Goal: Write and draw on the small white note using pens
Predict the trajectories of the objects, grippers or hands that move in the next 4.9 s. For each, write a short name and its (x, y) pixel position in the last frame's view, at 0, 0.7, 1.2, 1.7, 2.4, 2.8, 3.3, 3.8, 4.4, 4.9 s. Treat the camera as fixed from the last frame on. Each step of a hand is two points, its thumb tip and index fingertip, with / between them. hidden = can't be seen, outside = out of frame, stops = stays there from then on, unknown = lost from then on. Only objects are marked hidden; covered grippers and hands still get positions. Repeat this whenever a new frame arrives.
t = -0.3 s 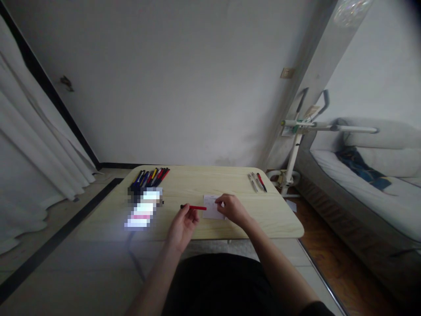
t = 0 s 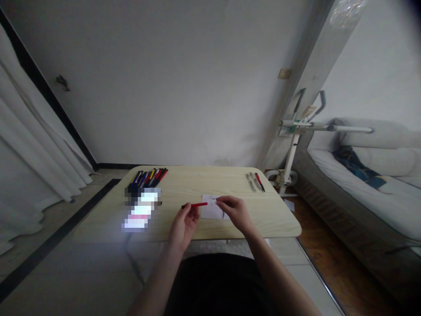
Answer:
red pen barrel: (195, 205) (202, 208) (196, 204) (197, 200) (211, 203) (211, 203) (210, 204) (205, 202) (204, 201) (202, 200)
left hand: (191, 208)/(189, 205) (197, 210)/(196, 207) (193, 206)/(194, 205) (194, 201)/(195, 201) (205, 210)/(205, 207) (205, 210)/(205, 209) (205, 208)/(203, 205) (201, 204)/(200, 204) stops
right hand: (219, 203)/(217, 202) (216, 210)/(215, 209) (222, 212)/(220, 213) (219, 220)/(215, 217) (199, 213)/(202, 211) (198, 214)/(201, 212) (201, 217)/(200, 214) (233, 204)/(234, 208) (222, 214)/(225, 216) (221, 214)/(222, 215)

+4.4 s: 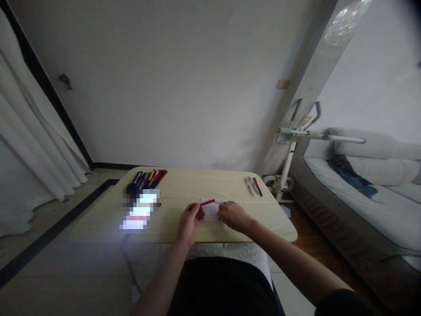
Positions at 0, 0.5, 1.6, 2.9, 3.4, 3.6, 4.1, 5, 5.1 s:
red pen barrel: (203, 204) (201, 202) (202, 203) (212, 208) (202, 204) (199, 204) (200, 205) (213, 211) (215, 209)
thin ink refill: hidden hidden (231, 198) (245, 215) (244, 216) (244, 216) (244, 215) (229, 210) (232, 209)
left hand: (199, 207)/(198, 206) (198, 206)/(198, 206) (198, 206)/(196, 207) (209, 213)/(207, 211) (201, 208)/(200, 206) (197, 208)/(198, 208) (198, 208)/(199, 208) (206, 210)/(210, 210) (206, 210)/(210, 210)
right hand: (221, 217)/(223, 219) (220, 217)/(221, 219) (232, 200)/(230, 198) (245, 212)/(243, 215) (244, 212)/(242, 215) (244, 213)/(242, 215) (244, 212)/(242, 215) (229, 206)/(226, 209) (233, 205)/(229, 205)

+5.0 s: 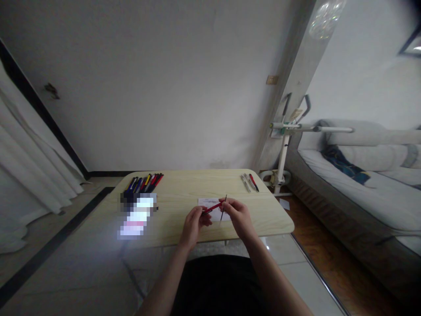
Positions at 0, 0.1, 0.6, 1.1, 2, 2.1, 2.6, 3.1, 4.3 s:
thin ink refill: (223, 208) (227, 206) (227, 208) (230, 207) (233, 206) (233, 206) (232, 207) stops
left hand: (203, 210)/(207, 210) (203, 210)/(208, 210) (209, 213)/(211, 217) (208, 212)/(210, 218) (209, 214)/(211, 216) (209, 214)/(211, 216) (212, 216)/(213, 218) (212, 217)/(213, 220) (213, 217)/(214, 215)
right hand: (225, 204)/(222, 207) (229, 202)/(226, 203) (229, 204)/(227, 206) (232, 204)/(229, 206) (234, 203)/(232, 207) (234, 203)/(232, 206) (233, 205)/(230, 207) stops

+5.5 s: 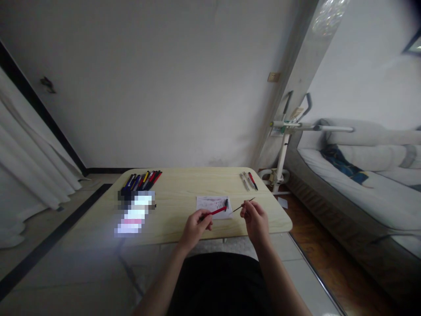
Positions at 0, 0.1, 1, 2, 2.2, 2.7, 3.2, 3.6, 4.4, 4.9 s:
thin ink refill: (243, 205) (245, 204) (241, 203) (236, 207) (236, 207) (234, 206) (230, 208) (227, 205) (224, 206) (207, 197)
left hand: (211, 217)/(212, 215) (211, 217)/(212, 215) (212, 218)/(213, 216) (213, 219)/(213, 217) (213, 219)/(213, 217) (213, 218)/(213, 217) (213, 218)/(214, 217) (214, 218)/(216, 219) (214, 218)/(219, 221) (209, 214)/(212, 215)
right hand: (247, 203)/(246, 206) (250, 202)/(248, 205) (245, 202)/(244, 205) (235, 208)/(235, 213) (234, 208)/(235, 213) (234, 208)/(234, 214) (232, 208)/(231, 216) (228, 207)/(226, 212) (221, 209)/(221, 214) (237, 207)/(234, 209)

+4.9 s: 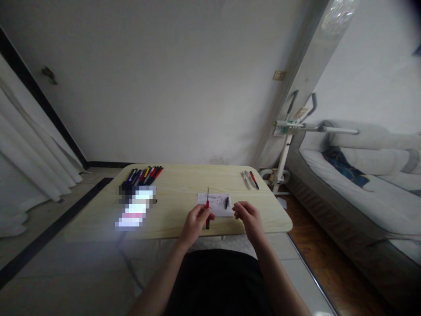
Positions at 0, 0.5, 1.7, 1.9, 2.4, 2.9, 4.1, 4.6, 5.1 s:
thin ink refill: (208, 194) (209, 196) (211, 198) (212, 197) (212, 197) (211, 197) (223, 203) (227, 210) (227, 210)
left hand: (210, 211)/(212, 212) (211, 212)/(212, 213) (213, 213)/(214, 215) (212, 213)/(213, 216) (212, 214)/(213, 216) (212, 214)/(213, 216) (215, 217)/(216, 218) (218, 220)/(220, 222) (219, 221)/(220, 222)

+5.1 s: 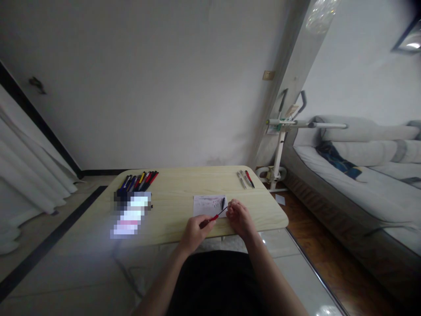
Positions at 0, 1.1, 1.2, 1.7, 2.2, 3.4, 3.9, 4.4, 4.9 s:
red pen barrel: (209, 221) (209, 221) (209, 221) (209, 221) (207, 219) (206, 220) (207, 218) (207, 218) (208, 210)
thin ink refill: (223, 211) (223, 210) (223, 211) (222, 210) (218, 206) (208, 198) (213, 201) (219, 207) (229, 201)
left hand: (215, 222)/(217, 224) (215, 222)/(216, 223) (215, 222)/(216, 224) (214, 222)/(217, 223) (212, 219)/(214, 222) (208, 216)/(210, 216) (210, 218)/(211, 218) (212, 220)/(215, 219) (207, 215)/(205, 210)
right hand: (233, 204)/(233, 206) (231, 205)/(233, 206) (231, 205)/(232, 207) (227, 208)/(228, 209) (233, 203)/(230, 203) (225, 208)/(221, 204) (223, 207)/(220, 203) (216, 214)/(214, 212) (222, 204)/(222, 203)

